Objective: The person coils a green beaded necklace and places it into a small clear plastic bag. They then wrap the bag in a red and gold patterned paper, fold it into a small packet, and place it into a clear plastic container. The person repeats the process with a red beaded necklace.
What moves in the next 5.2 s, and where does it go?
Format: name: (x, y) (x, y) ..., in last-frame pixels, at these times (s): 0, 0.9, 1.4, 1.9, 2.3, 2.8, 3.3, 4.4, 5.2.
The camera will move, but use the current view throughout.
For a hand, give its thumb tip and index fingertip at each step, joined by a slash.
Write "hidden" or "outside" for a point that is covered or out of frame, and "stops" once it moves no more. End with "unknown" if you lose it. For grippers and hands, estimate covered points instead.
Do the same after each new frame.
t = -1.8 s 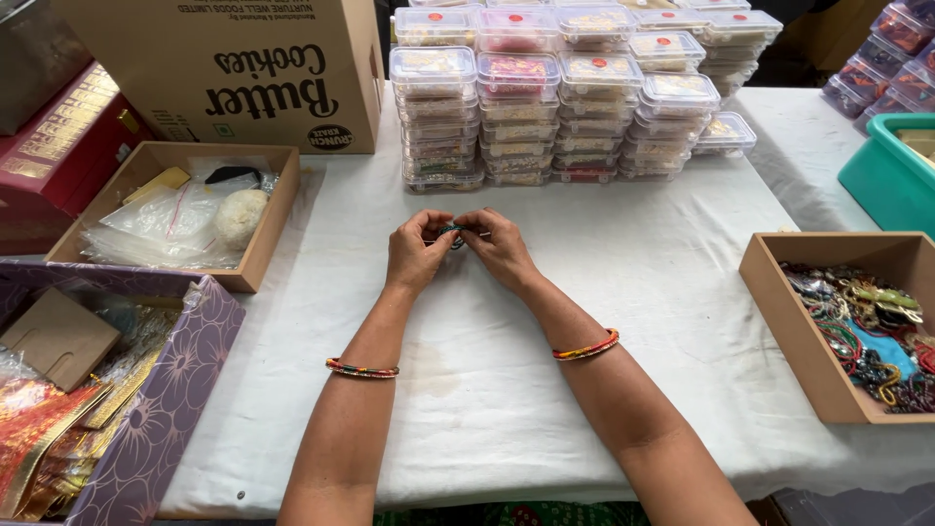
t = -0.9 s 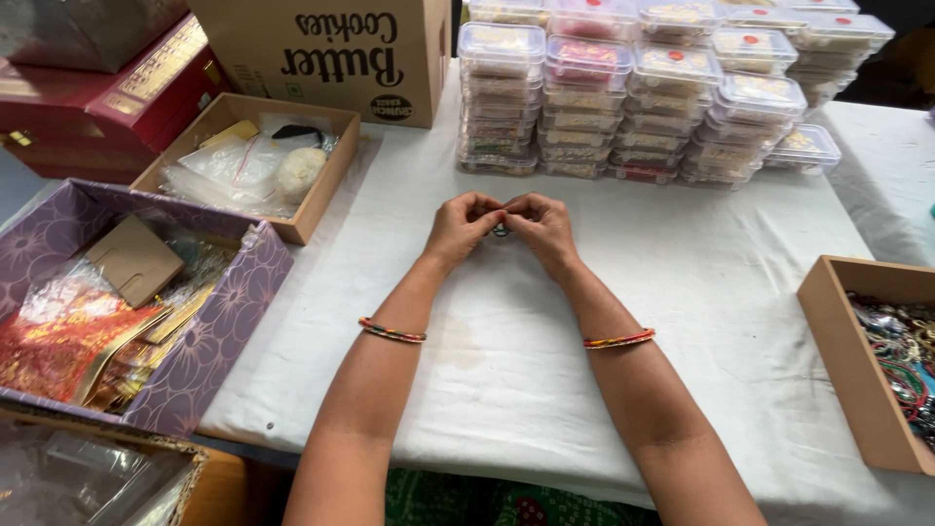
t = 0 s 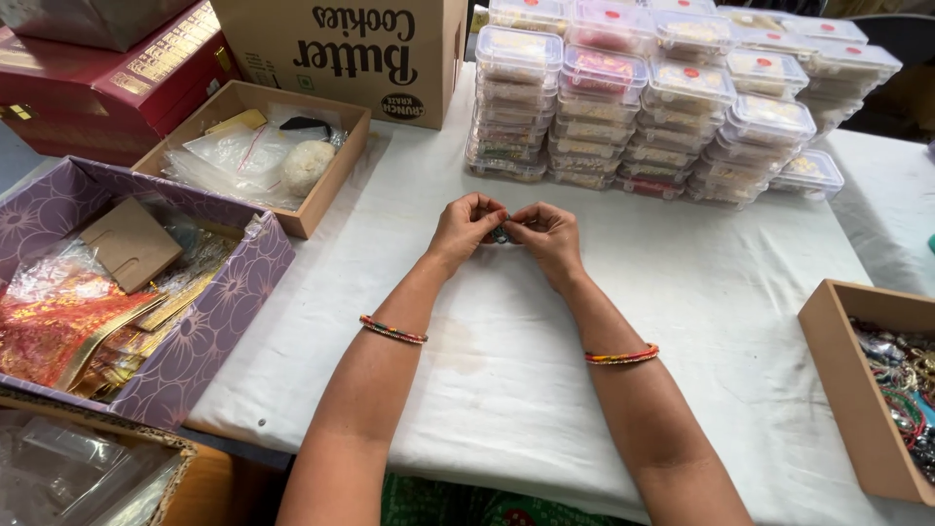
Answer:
small clear plastic bag: hidden hidden hidden (273, 131) (280, 122) (422, 146) (451, 199) (465, 208) (461, 201)
left hand: (503, 212)/(502, 212) (244, 160)/(221, 133) (260, 170)/(259, 152) (258, 176)/(278, 158) (268, 147)/(236, 126) (431, 170)/(432, 170) (486, 215)/(483, 213) (482, 234)/(503, 211) (487, 228)/(498, 211)

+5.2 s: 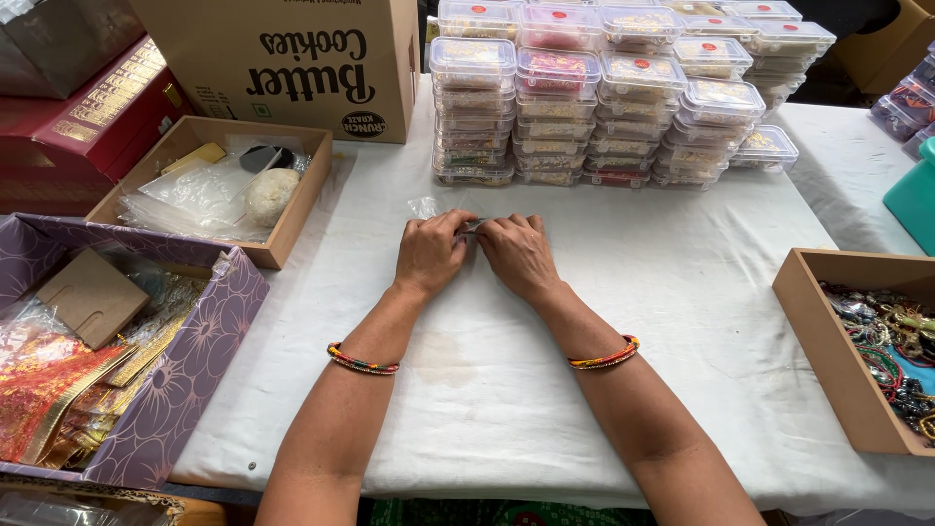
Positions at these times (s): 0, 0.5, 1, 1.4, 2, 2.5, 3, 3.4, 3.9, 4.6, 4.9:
green beaded necklace: (482, 231) (491, 224) (487, 224) (491, 220) (472, 227) (451, 240) (452, 242) (455, 245) (455, 239) hidden hidden
small clear plastic bag: (435, 215) (469, 208) (486, 195) (486, 193) (471, 202) (478, 220) (479, 220) (483, 226) (488, 230) (499, 219) (476, 219)
left hand: (463, 239)/(472, 221) (475, 212)/(436, 178) (447, 204)/(450, 208) (453, 211)/(452, 202) (453, 221)/(449, 213) (451, 224)/(452, 218) (442, 221)/(450, 218) (447, 225)/(453, 222) (437, 225)/(454, 227) (473, 245)/(485, 227) (479, 235)/(471, 208)
right hand: (480, 239)/(482, 234) (499, 195)/(492, 183) (522, 164)/(517, 157) (511, 168)/(509, 152) (500, 177)/(495, 170) (504, 205)/(505, 199) (519, 219)/(515, 202) (515, 224)/(512, 211) (531, 215)/(519, 214) (517, 209)/(522, 178) (486, 231)/(479, 207)

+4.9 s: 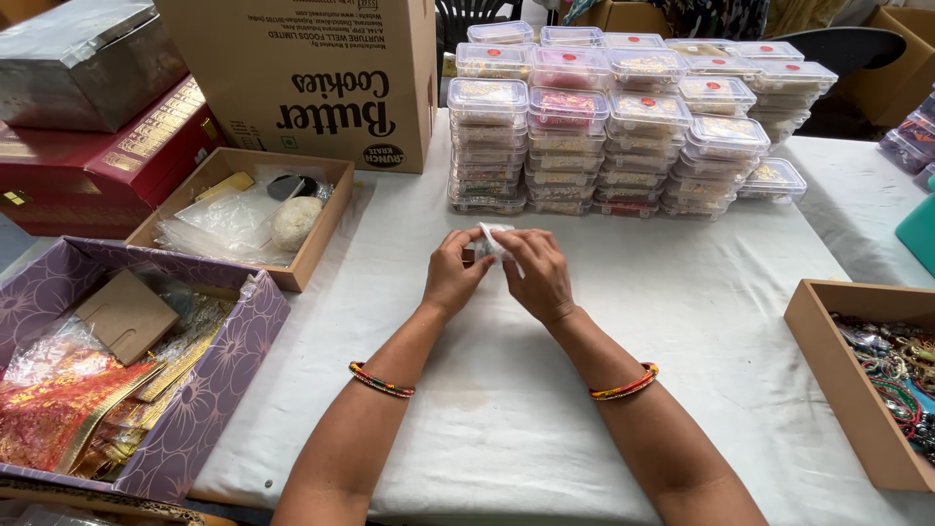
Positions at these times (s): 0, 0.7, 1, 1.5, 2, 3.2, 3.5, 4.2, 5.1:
left hand: (494, 258)/(486, 231) (476, 248)/(483, 236) (478, 243)/(467, 235) (475, 240)/(473, 230) (477, 241)/(469, 242) (483, 266)/(486, 229) (474, 265)/(478, 227) (477, 269)/(486, 236) (66, 266)/(52, 245)
right hand: (500, 253)/(494, 230) (500, 248)/(492, 238) (502, 248)/(504, 227) (505, 238)/(508, 236) (508, 239)/(516, 239) (501, 254)/(521, 215) (505, 252)/(516, 220) (503, 251)/(517, 238) (498, 250)/(492, 245)

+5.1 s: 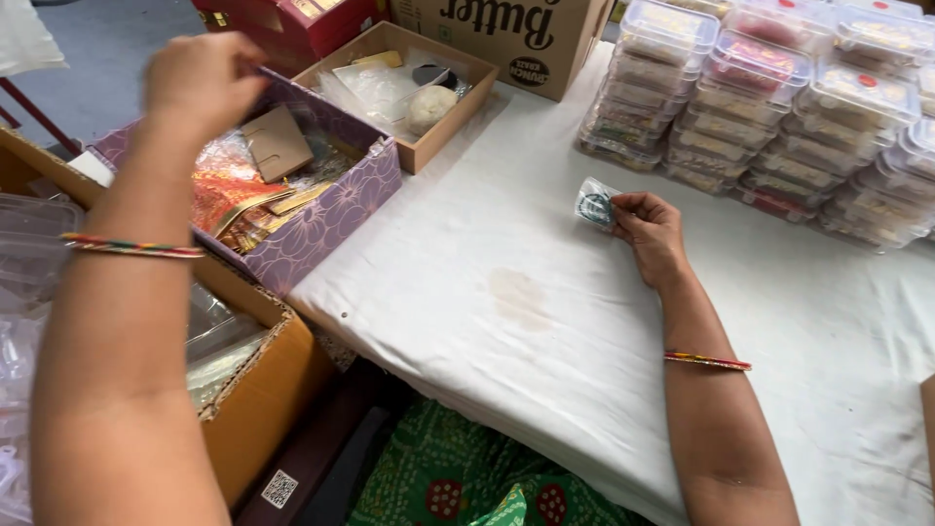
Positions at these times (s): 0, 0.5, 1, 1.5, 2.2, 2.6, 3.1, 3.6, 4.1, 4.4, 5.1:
green beaded necklace: (595, 207) (598, 208) (597, 208) (600, 208) (643, 192) (618, 202) (625, 215) hidden hidden hidden hidden
small clear plastic bag: (596, 205) (599, 205) (599, 205) (602, 205) (649, 187) (623, 196) (626, 215) hidden hidden hidden hidden
red and gold patterned pouch: (231, 202) (245, 200) (242, 201) (269, 53) (565, 162) (563, 151) (578, 152) (567, 175) (559, 169) (565, 171) (681, 159)
left hand: (262, 83)/(256, 62) (232, 204)/(231, 189) (278, 187)/(259, 162) (250, 4)/outside (611, 212)/(605, 210) (594, 204)/(602, 176) (590, 207)/(618, 182) (608, 220)/(619, 201) (598, 208)/(608, 184) (617, 225)/(622, 169) (622, 174)/(584, 132)
right hand: (618, 207)/(614, 200) (621, 207)/(617, 200) (620, 207)/(615, 200) (622, 208)/(617, 201) (665, 198)/(663, 195) (644, 204)/(641, 200) (644, 216)/(644, 211) (629, 219)/(628, 207) (580, 245)/(595, 221) (613, 218)/(617, 209) (743, 128)/(757, 124)

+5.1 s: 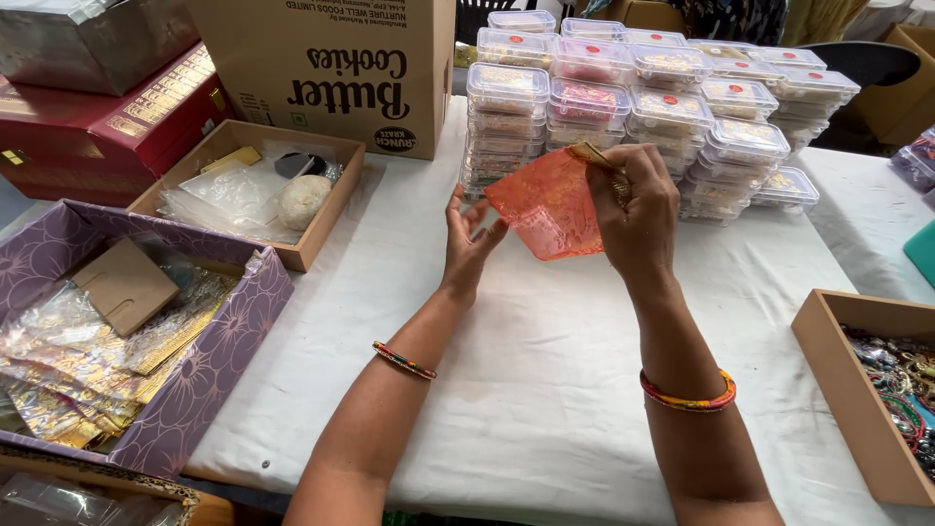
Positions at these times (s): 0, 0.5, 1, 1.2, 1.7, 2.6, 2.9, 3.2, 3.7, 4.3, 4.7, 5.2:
red and gold patterned pouch: (552, 205) (538, 216) (518, 236) (530, 248) (527, 246) (526, 253) (527, 256) (536, 251) (517, 239) (503, 231) (502, 238) (516, 250)
left hand: (506, 221)/(459, 187) (495, 230)/(499, 220) (480, 234)/(485, 224) (489, 233)/(493, 229) (503, 249)/(498, 237) (480, 239)/(487, 234) (476, 234)/(489, 242) (486, 260)/(503, 254) (497, 253)/(504, 219) (489, 231)/(484, 214) (486, 229)/(493, 222) (509, 244)/(500, 249)
right hand: (590, 167)/(600, 162) (594, 176)/(597, 172) (571, 237)/(561, 233) (564, 241)/(562, 236) (565, 241)/(565, 231) (584, 236)/(575, 234) (577, 234)/(572, 230) (573, 235)/(593, 193) (543, 227)/(550, 192) (496, 272)/(486, 260) (515, 254)/(507, 242) (534, 230)/(531, 229)

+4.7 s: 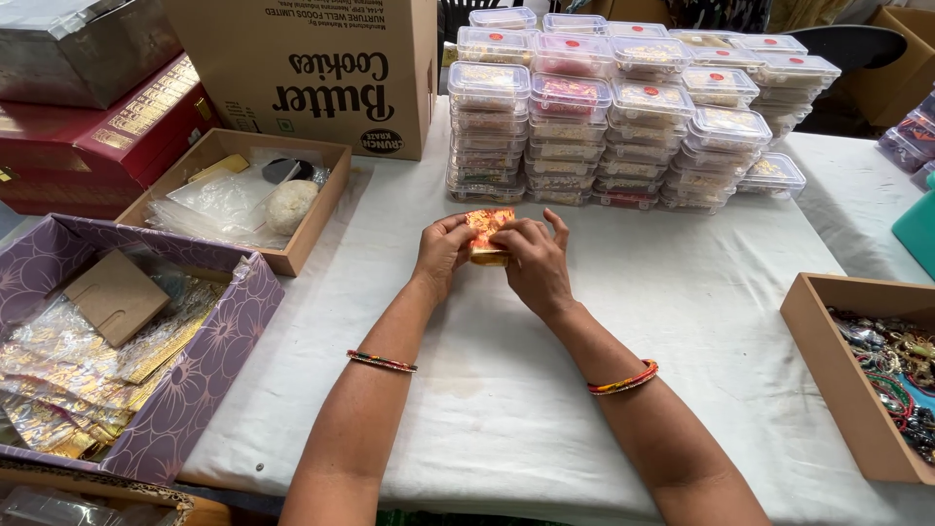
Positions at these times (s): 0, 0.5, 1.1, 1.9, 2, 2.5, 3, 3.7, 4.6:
red and gold patterned pouch: (489, 234) (504, 245) (500, 246) (500, 247) (500, 247) (501, 247) (500, 248) (496, 256) (499, 244)
left hand: (473, 225)/(480, 218) (496, 239)/(487, 245) (486, 243)/(476, 246) (491, 232)/(494, 231) (488, 232)/(492, 230) (490, 245)/(494, 237) (486, 239)/(489, 238) (471, 243)/(485, 238) (490, 239)/(487, 216)
right hand: (503, 249)/(494, 238) (521, 225)/(518, 224) (524, 224)/(521, 220) (509, 239)/(502, 229) (509, 240)/(501, 229) (512, 236)/(504, 229) (511, 238)/(506, 231) (526, 243)/(508, 237) (513, 233)/(512, 223)

